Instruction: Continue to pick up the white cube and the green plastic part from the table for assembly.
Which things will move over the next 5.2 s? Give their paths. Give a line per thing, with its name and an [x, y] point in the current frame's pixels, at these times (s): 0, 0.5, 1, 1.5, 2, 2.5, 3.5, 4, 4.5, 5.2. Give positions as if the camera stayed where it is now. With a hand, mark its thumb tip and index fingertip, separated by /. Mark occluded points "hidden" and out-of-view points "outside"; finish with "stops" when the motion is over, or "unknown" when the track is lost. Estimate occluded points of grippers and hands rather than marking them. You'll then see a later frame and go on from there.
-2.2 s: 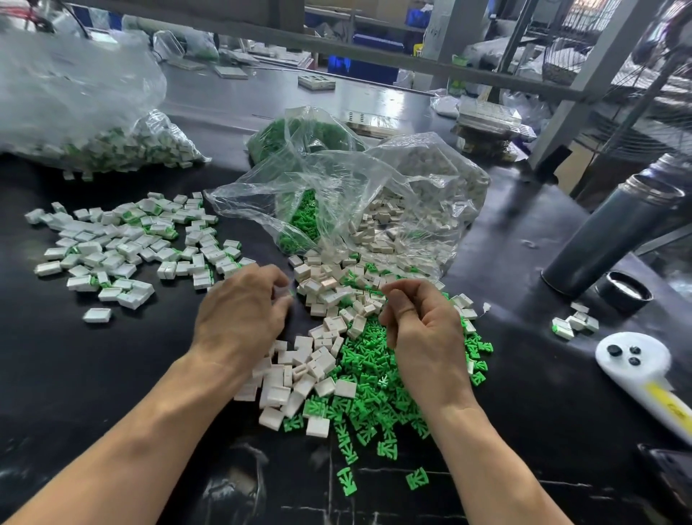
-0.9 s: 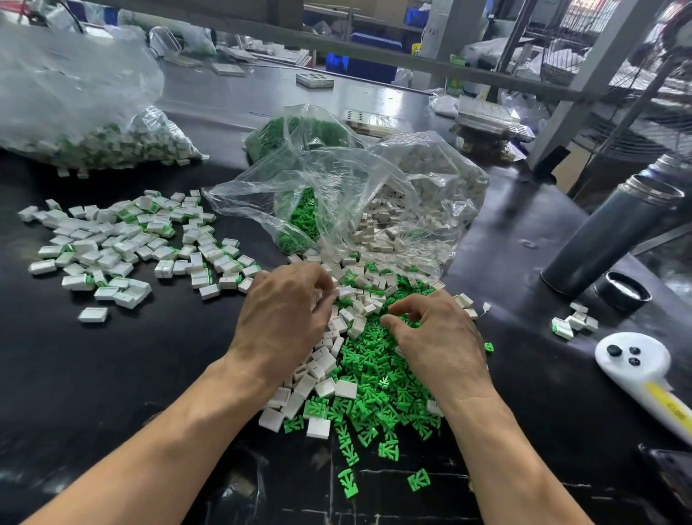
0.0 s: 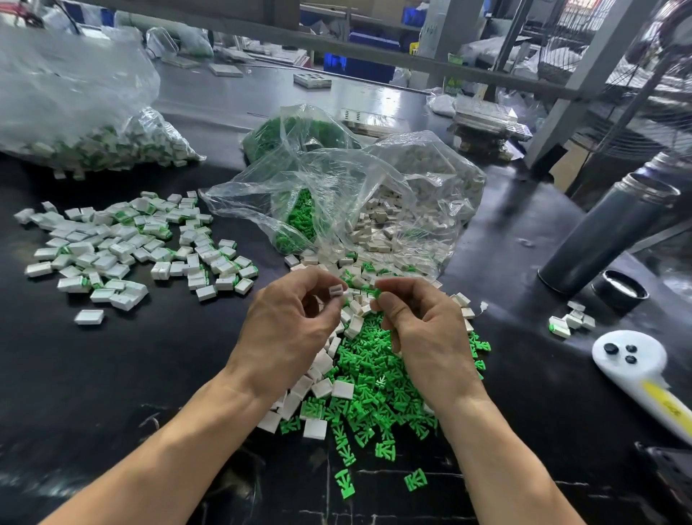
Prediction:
white plastic cube: [336, 290] [349, 302] [349, 297] [349, 295] [347, 306] [346, 310] [346, 313] [346, 307] [363, 315] [363, 312]
green plastic clip: [371, 291] [360, 298] [363, 295] [360, 296] hidden hidden hidden [356, 305] hidden hidden
left hand: [344, 298]/[346, 291] [354, 311]/[356, 302] [355, 305]/[352, 295] [354, 304]/[353, 292] [346, 318]/[352, 304] [343, 320]/[351, 308] [358, 318]/[357, 305] [350, 315]/[349, 305] [375, 322]/[370, 312] [377, 318]/[372, 311]
right hand: [379, 296]/[376, 286] [364, 301]/[359, 287] [362, 303]/[364, 286] [358, 307]/[359, 305] [358, 316]/[358, 317] [359, 317]/[355, 317] [355, 314]/[355, 320] [377, 284]/[358, 306] [377, 274]/[328, 307] [384, 281]/[341, 314]

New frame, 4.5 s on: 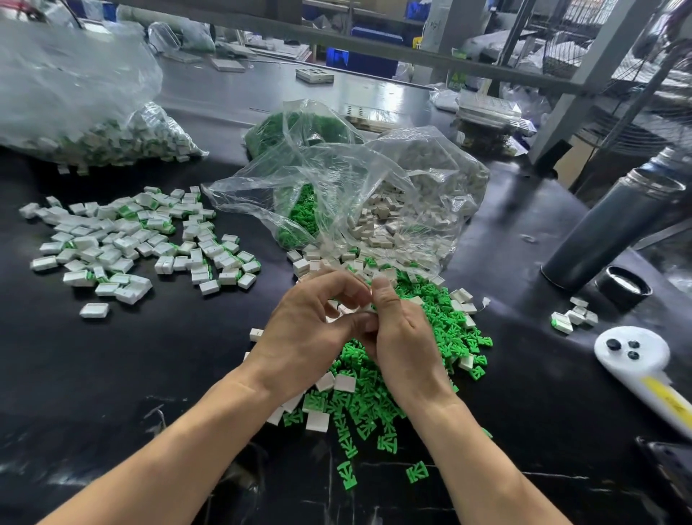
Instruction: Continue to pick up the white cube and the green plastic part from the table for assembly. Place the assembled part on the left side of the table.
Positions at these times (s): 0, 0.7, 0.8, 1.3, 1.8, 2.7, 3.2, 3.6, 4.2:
white plastic cube: [365, 308] [365, 306] [364, 304] [363, 301] [348, 288] [350, 293] [257, 280] [243, 274] [245, 283]
left hand: [377, 317]/[372, 306] [379, 313]/[375, 306] [376, 312]/[372, 305] [373, 309]/[369, 301] [359, 297]/[351, 292] [360, 303]/[355, 291] [267, 276]/[261, 267] [252, 274]/[244, 265] [322, 307]/[328, 298]
right hand: [380, 268]/[331, 301] [386, 275]/[344, 308] [383, 275]/[342, 305] [377, 273]/[335, 300] [361, 280]/[355, 287] [362, 285]/[359, 297] [366, 288]/[366, 305] [377, 286]/[379, 306] [372, 310]/[376, 307]

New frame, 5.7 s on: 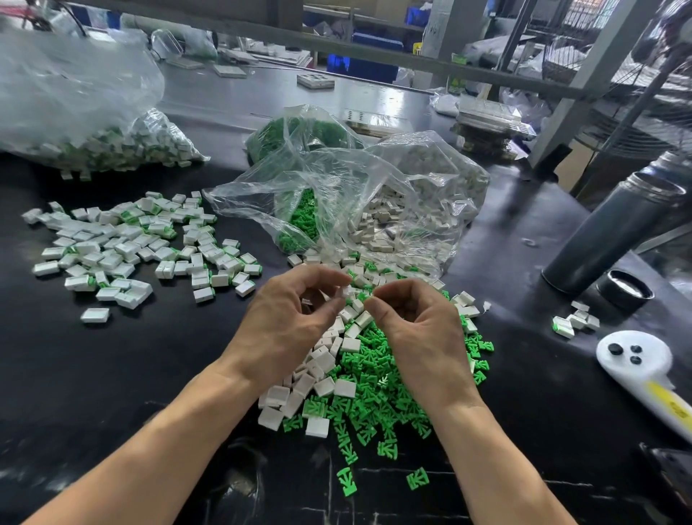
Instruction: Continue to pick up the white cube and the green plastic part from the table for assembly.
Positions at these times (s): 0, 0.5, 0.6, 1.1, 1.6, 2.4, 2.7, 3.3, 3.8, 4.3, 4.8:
left hand: [344, 301]/[351, 279] [334, 279]/[340, 276] [335, 279]/[341, 277] [343, 282]/[347, 290] [351, 296]/[349, 292] [349, 299]/[350, 298] [350, 304]/[349, 300] [351, 309]/[352, 309] [349, 311]/[350, 311] [348, 296]/[348, 294] [346, 297]/[344, 296]
right hand: [365, 301]/[374, 294] [361, 300]/[360, 288] [362, 298]/[361, 286] [363, 296]/[364, 285] [358, 303]/[358, 291] [359, 299]/[360, 299] [356, 301]/[357, 302] [357, 309]/[360, 313] [357, 312]/[357, 316] [363, 301]/[364, 302] [355, 298]/[357, 299]

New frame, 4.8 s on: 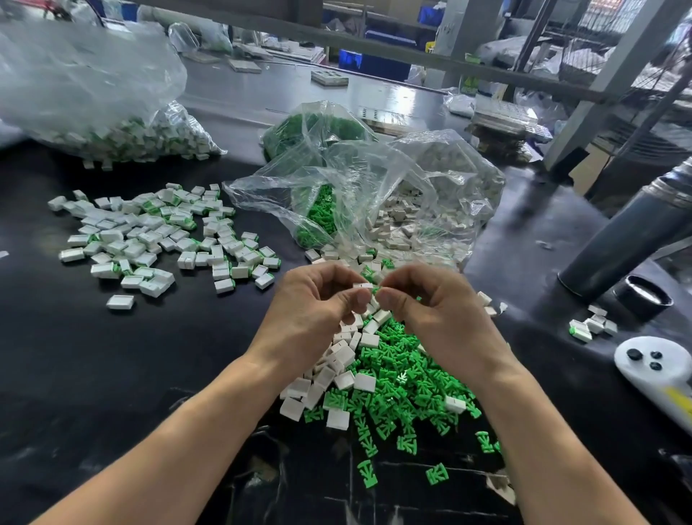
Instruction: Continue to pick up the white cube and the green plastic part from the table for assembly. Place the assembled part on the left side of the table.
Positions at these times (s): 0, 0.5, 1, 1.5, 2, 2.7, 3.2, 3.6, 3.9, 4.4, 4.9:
white plastic cube: [362, 286] [374, 293] [377, 285] [384, 292] [401, 303] [401, 300] [399, 298] [383, 283] [378, 287] [306, 281] [290, 278]
green plastic clip: [375, 289] [380, 294] [386, 288] [393, 292] [410, 304] hidden hidden [387, 284] [353, 284] [309, 282] hidden
left hand: [368, 293]/[367, 291] [372, 299]/[373, 298] [378, 296]/[381, 280] [383, 304]/[385, 285] [409, 313]/[402, 304] [409, 307]/[403, 300] [405, 305]/[399, 298] [389, 293]/[380, 285] [379, 292]/[372, 285] [309, 282]/[308, 278] [309, 282]/[308, 278]
right hand: [377, 293]/[380, 294] [379, 303]/[382, 303] [388, 298]/[387, 298] [416, 263]/[379, 300] [414, 266]/[374, 313] [413, 273]/[364, 287] [412, 270]/[368, 303] [411, 265]/[386, 298] [380, 285]/[380, 285] [404, 275]/[401, 292] [404, 278]/[404, 308]

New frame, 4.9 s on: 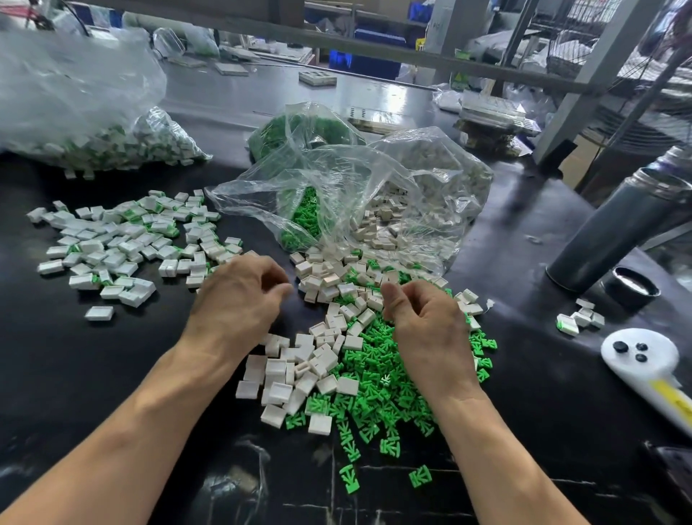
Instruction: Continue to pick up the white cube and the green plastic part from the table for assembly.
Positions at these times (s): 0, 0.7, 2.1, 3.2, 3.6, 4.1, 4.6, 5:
white plastic cube: [268, 284] [245, 282] stops
white plastic cube: hidden [333, 311] [342, 282] [352, 291] [354, 289] [352, 286] [349, 287] [349, 291]
left hand: [292, 286]/[290, 282] [346, 307]/[324, 323] [348, 298]/[356, 268] [353, 295]/[354, 288] [362, 300]/[360, 285] [359, 295]/[358, 280] [358, 296]/[358, 277] [358, 302]/[358, 282]
right hand: [385, 279]/[386, 309] [359, 328]/[370, 325] [369, 290]/[369, 285] [369, 289]/[367, 289] [373, 286]/[371, 286] [376, 287]/[371, 271] [367, 290]/[368, 285] [366, 292]/[363, 285]

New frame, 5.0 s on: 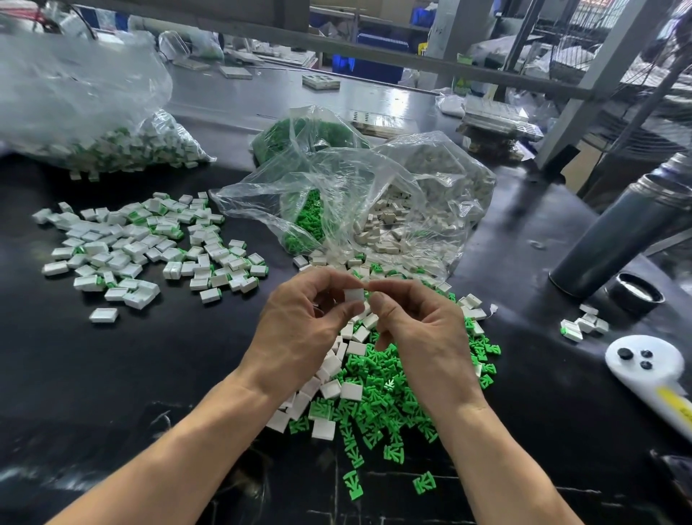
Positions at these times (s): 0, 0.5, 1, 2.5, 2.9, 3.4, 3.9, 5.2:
white plastic cube: [354, 296] [355, 296] [354, 305] [363, 301] [375, 311] [370, 309] [362, 304] [356, 292]
green plastic clip: [367, 296] [369, 295] [368, 299] [380, 301] [387, 310] [382, 310] [370, 304] [363, 285]
left hand: [362, 307]/[362, 286] [360, 307]/[363, 289] [353, 311]/[366, 297] [370, 306]/[370, 298] [383, 317]/[380, 313] [374, 315]/[375, 310] [361, 311]/[362, 311] [364, 307]/[362, 284]
right hand: [371, 297]/[368, 289] [371, 298]/[368, 305] [362, 307]/[365, 317] [401, 270]/[358, 317] [390, 279]/[343, 286] [388, 268]/[338, 296] [373, 277]/[329, 299] [371, 288]/[367, 298]

